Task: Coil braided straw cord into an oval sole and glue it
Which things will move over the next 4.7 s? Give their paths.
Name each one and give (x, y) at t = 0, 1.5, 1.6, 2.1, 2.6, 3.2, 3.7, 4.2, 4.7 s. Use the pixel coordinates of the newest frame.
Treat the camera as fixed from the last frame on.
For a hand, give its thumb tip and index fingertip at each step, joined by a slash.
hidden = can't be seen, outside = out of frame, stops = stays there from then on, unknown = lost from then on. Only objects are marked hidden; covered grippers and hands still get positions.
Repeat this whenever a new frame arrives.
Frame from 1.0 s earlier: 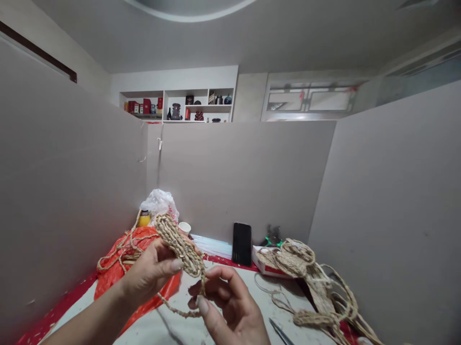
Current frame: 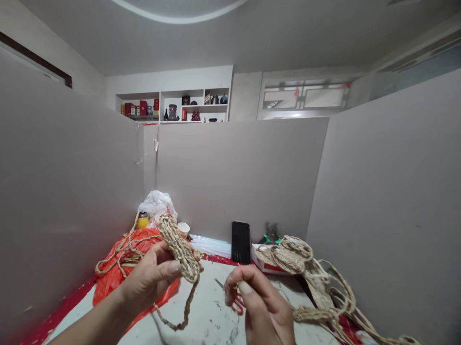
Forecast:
coiled braided straw sole: (179, 248) (187, 255) (187, 255) (185, 253) (194, 281) hidden hidden (187, 286) (187, 286)
left hand: (182, 265)/(188, 251) (187, 268)/(196, 260) (186, 269)/(196, 261) (182, 266)/(194, 257) (201, 279)/(205, 283) (199, 264)/(202, 261) (200, 275)/(199, 291) (169, 311)/(163, 315) (183, 293)/(181, 291)
right hand: (243, 278)/(231, 291) (222, 277)/(219, 293) (219, 278)/(215, 294) (210, 285)/(203, 290) (213, 264)/(211, 273) (206, 262)/(208, 256) (198, 288)/(207, 264) outside outside

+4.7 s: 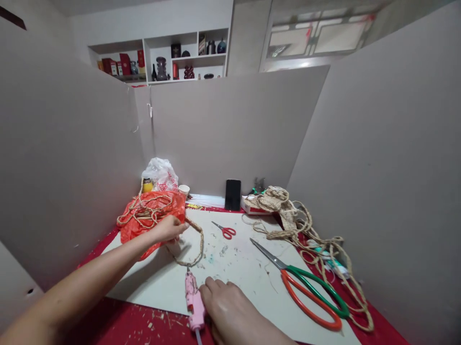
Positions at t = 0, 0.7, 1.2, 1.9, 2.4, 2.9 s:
coiled braided straw sole: (192, 223) (199, 211) (205, 199) (201, 219) (193, 228) (189, 206)
pink hot glue gun: (194, 302) (273, 243) (242, 217) (226, 205) (229, 218) (235, 185)
left hand: (188, 229)/(187, 229) (202, 204)/(201, 203) (207, 204)/(207, 207) (213, 228)/(214, 212) (205, 229)/(199, 224) (196, 204)/(192, 202)
right hand: (220, 323)/(204, 308) (250, 243)/(259, 257) (218, 216)/(216, 221) (217, 225)/(220, 224) (212, 226)/(213, 228) (221, 202)/(214, 180)

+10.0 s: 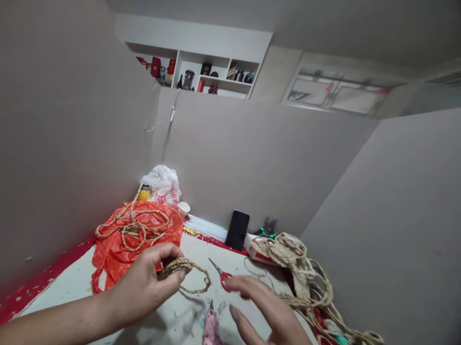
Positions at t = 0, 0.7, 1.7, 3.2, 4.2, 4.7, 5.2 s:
coiled braided straw sole: (175, 268) (180, 269) (188, 265) (196, 276) (207, 281) (204, 279) (201, 256)
left hand: (186, 272)/(182, 276) (190, 271)/(191, 262) (198, 257)/(192, 252) (203, 250)/(193, 241) (200, 239)/(206, 234) (208, 254)/(208, 251) (210, 258)/(206, 256)
right hand: (237, 311)/(228, 290) (216, 284)/(211, 283) (205, 286)/(200, 275) (199, 268)/(198, 287) unknown

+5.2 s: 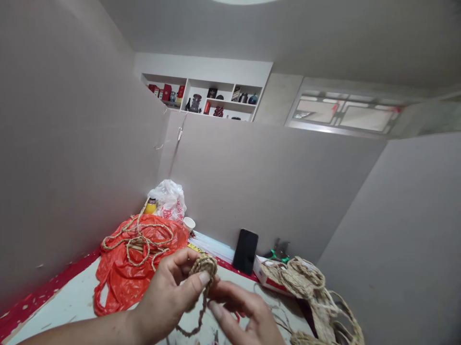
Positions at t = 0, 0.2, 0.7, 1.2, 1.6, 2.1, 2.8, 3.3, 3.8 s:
coiled braided straw sole: (204, 273) (211, 287) (214, 301) (209, 284) (197, 278) (211, 277) (210, 283) (210, 275) (207, 276)
left hand: (212, 274)/(208, 273) (219, 293)/(218, 295) (223, 311)/(224, 314) (220, 286)/(218, 289) (202, 258)/(201, 257) (216, 275)/(225, 273) (217, 283)/(223, 279) (215, 274)/(217, 273) (213, 275)/(212, 276)
right hand: (211, 304)/(205, 297) (246, 290)/(241, 273) (229, 305)/(231, 292) (232, 298)/(235, 268) (203, 298)/(205, 295) (215, 288)/(219, 277) (219, 290)/(219, 272) (214, 289)/(218, 274) (213, 281)/(211, 282)

